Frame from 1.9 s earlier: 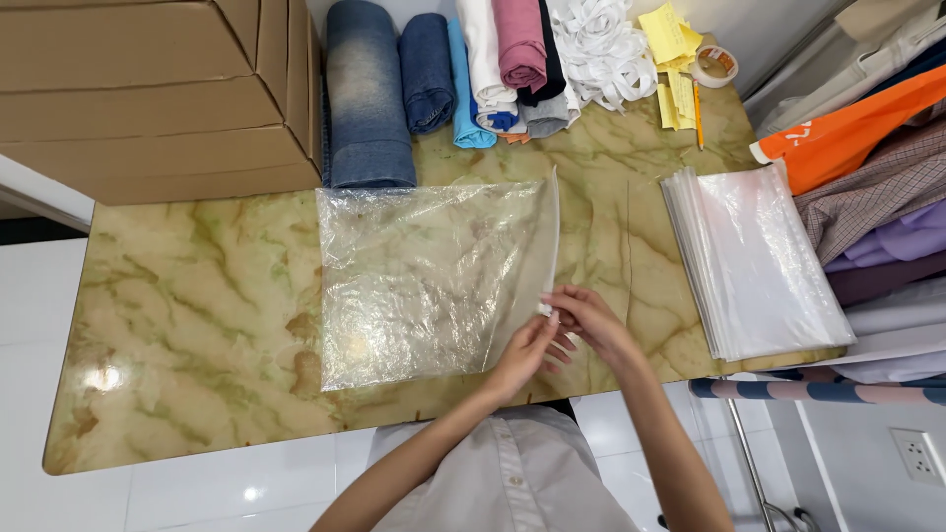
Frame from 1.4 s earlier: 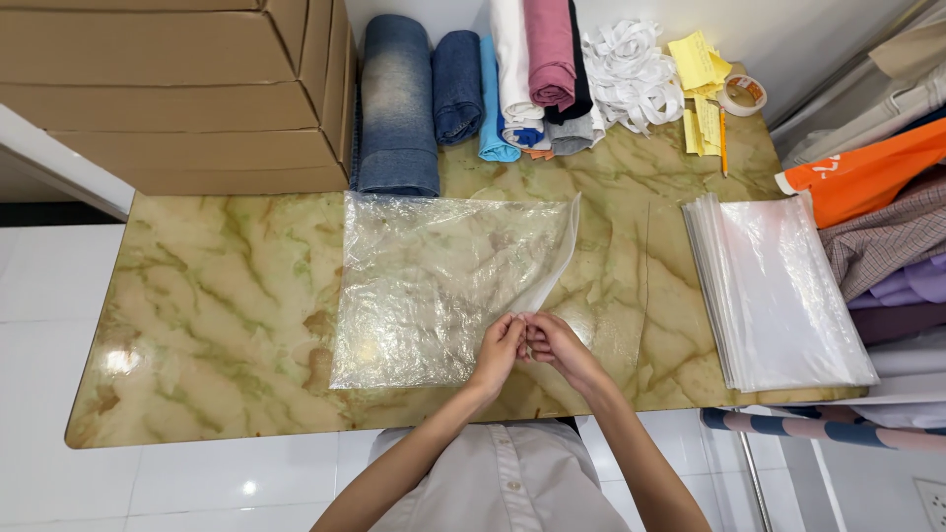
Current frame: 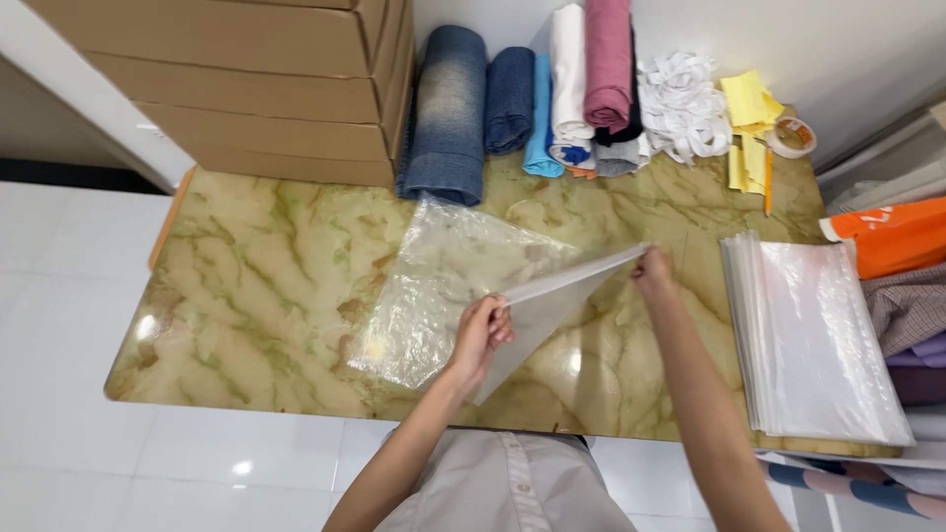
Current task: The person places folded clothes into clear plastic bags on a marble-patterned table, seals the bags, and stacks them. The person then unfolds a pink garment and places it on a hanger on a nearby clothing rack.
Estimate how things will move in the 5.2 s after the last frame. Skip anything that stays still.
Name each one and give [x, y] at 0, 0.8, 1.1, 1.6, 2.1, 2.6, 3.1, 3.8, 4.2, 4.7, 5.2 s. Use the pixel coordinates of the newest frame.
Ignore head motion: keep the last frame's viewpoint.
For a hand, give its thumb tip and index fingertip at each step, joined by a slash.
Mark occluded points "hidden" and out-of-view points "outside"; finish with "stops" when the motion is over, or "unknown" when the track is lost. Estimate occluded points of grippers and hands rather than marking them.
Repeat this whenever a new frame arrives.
clear plastic bag: [480, 303] [478, 310] [456, 308] [448, 306] [518, 326] [520, 316] stops
left hand: [502, 300]/[495, 317] [475, 294]/[475, 286] [421, 276]/[414, 272] [397, 277]/[390, 275] [463, 319]/[460, 315] [464, 313]/[457, 312] [493, 280]/[477, 257] [495, 287]/[480, 263] stops
right hand: [652, 241]/[649, 249] [574, 215]/[573, 223] [521, 291]/[523, 283] [501, 307]/[503, 317] [580, 310]/[588, 315] [546, 271]/[562, 255] [538, 278]/[555, 253] [550, 259]/[575, 235] [526, 314]/[542, 290] [468, 355]/[479, 321] [567, 352]/[580, 324]

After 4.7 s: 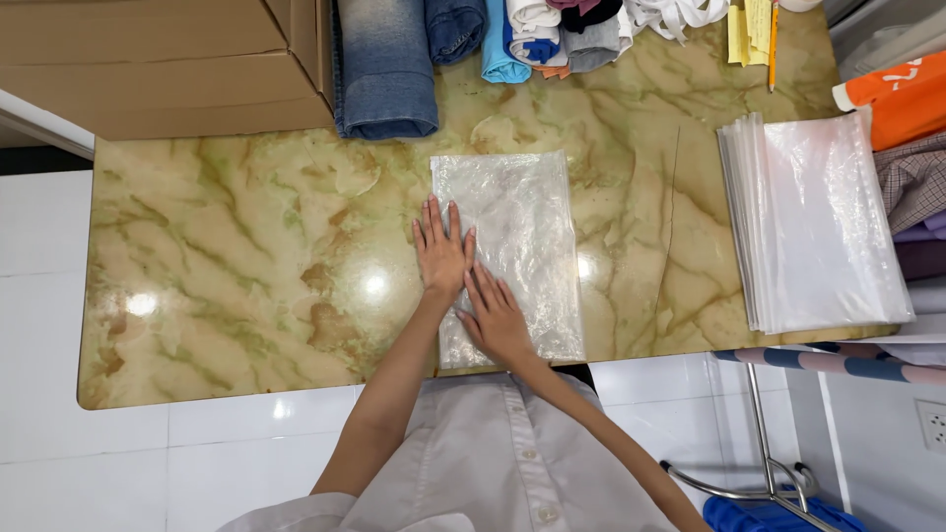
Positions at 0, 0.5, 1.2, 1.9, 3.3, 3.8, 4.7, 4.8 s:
clear plastic bag: [507, 256] [507, 256] [594, 231] [822, 236] [824, 210] stops
left hand: [474, 230]/[453, 203] [469, 234]/[450, 208] [543, 220]/[541, 217] [769, 223]/[754, 229] [749, 172]/[751, 134] [758, 174]/[745, 141] [809, 258]/[786, 225] [805, 257]/[786, 223]
right hand: [456, 311]/[464, 271] [563, 290]/[574, 257] [658, 234]/[664, 233] [885, 230]/[887, 228] [795, 145]/[814, 117] [798, 149]/[818, 119] [834, 240]/[843, 214] [833, 238]/[843, 212]

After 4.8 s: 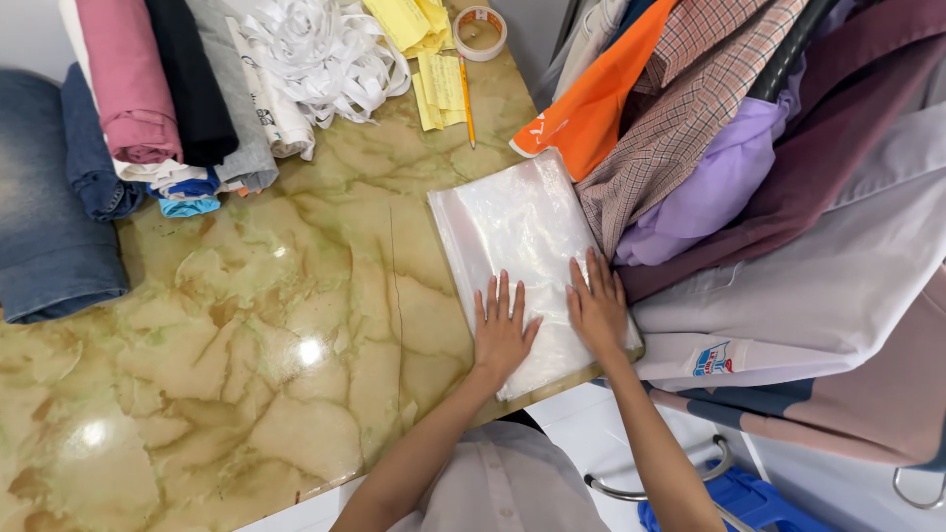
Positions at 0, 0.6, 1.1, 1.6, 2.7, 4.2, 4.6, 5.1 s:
left hand: [541, 318]/[521, 284] [545, 307]/[538, 277] [554, 333]/[538, 291] [557, 352]/[533, 287] [492, 259]/[462, 206] [552, 357]/[520, 301] [535, 351]/[516, 304] [285, 303]/[284, 282]
right hand: [568, 288]/[570, 259] [543, 307]/[532, 276] [545, 306]/[567, 275] [539, 311]/[568, 271] [501, 243]/[525, 181] [560, 291]/[569, 262] [560, 291]/[568, 261] [381, 279]/[372, 257]

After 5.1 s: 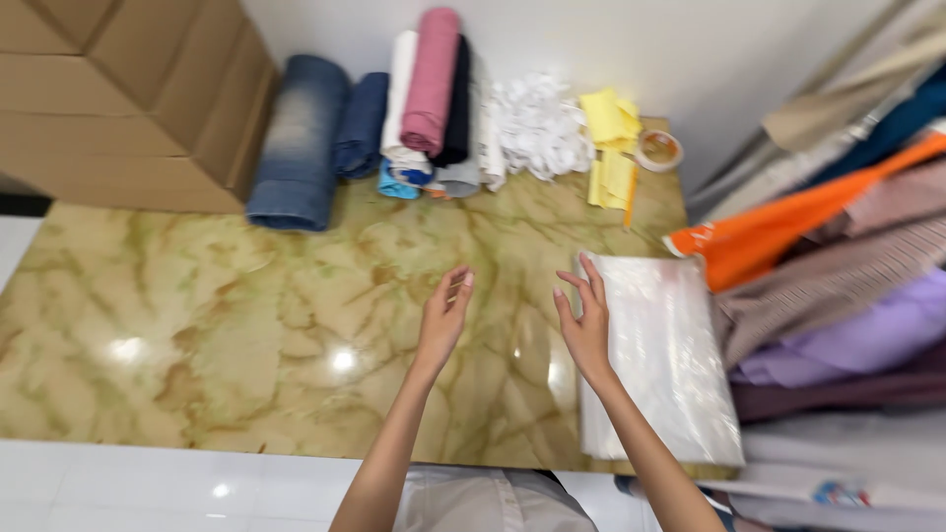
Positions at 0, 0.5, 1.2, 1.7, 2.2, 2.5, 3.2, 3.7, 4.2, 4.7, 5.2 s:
left hand: [469, 280]/[468, 266] [292, 220]/[312, 217] [287, 281]/[281, 264] [288, 305]/[284, 287] stops
right hand: [554, 293]/[555, 273] [449, 184]/[447, 183] [427, 287]/[437, 274] [419, 317]/[424, 297] stops

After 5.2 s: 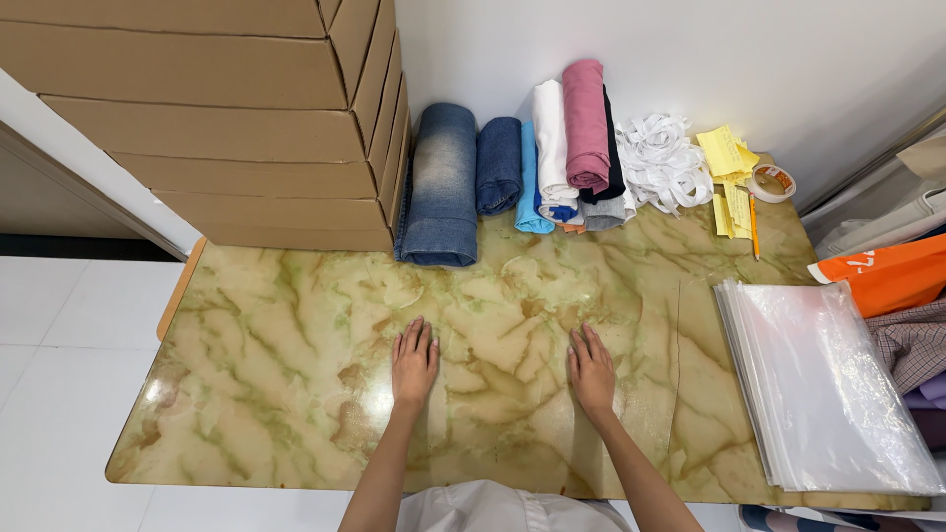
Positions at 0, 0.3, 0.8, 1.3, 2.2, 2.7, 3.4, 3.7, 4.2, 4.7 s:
pink T-shirt: [585, 124] [585, 124] [585, 124] [585, 124] [577, 194] [480, 279] [659, 387] [724, 518] outside outside
left hand: [436, 340]/[431, 323] [437, 340]/[431, 323] [419, 305]/[428, 303] [436, 277]/[454, 274] [480, 275]/[490, 272] [510, 277]/[484, 271] [675, 415]/[651, 364] [694, 449]/[725, 468] outside outside
right hand: [570, 350]/[570, 330] [570, 350]/[571, 329] [617, 297]/[606, 287] [574, 199]/[570, 198] [581, 240]/[590, 248] [594, 302]/[603, 287] [682, 384]/[696, 379] [831, 526]/[833, 524] outside outside

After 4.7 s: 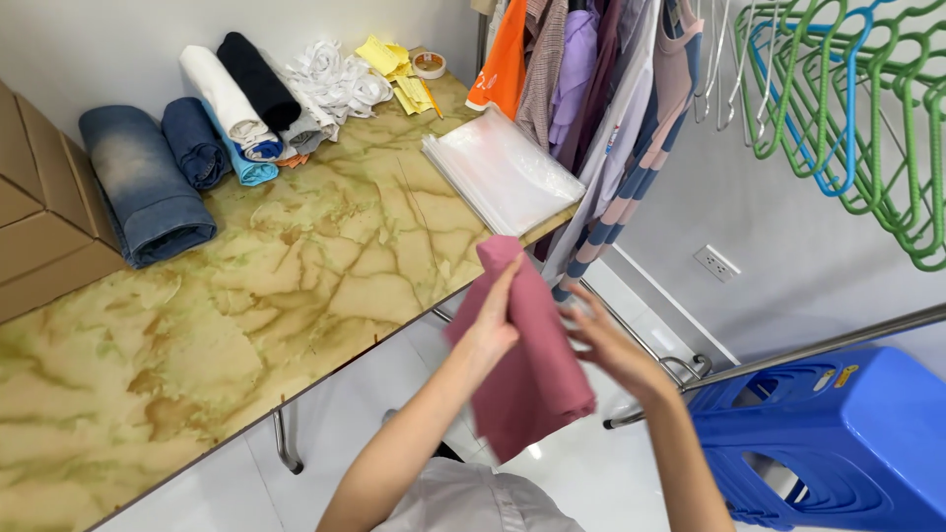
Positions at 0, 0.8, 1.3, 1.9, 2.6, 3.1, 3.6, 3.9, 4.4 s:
pink T-shirt: [525, 352] [599, 316] [549, 339] [556, 332] [524, 351] [524, 372] [534, 377] [523, 376] [550, 340]
left hand: [525, 255]/[536, 272] [593, 328]/[592, 330] [568, 346]/[557, 320] [566, 334]/[539, 306] [543, 327]/[534, 308] [548, 351]/[555, 335] [563, 359]/[564, 330] [528, 315]/[534, 305] [486, 287]/[492, 273]
right hand: [566, 299]/[564, 281] [639, 272]/[626, 276] [585, 306]/[557, 300] [617, 310]/[557, 305] [542, 340]/[554, 313] [528, 340]/[538, 299] [567, 350]/[559, 331] [531, 354]/[545, 315] [635, 327]/[628, 306]

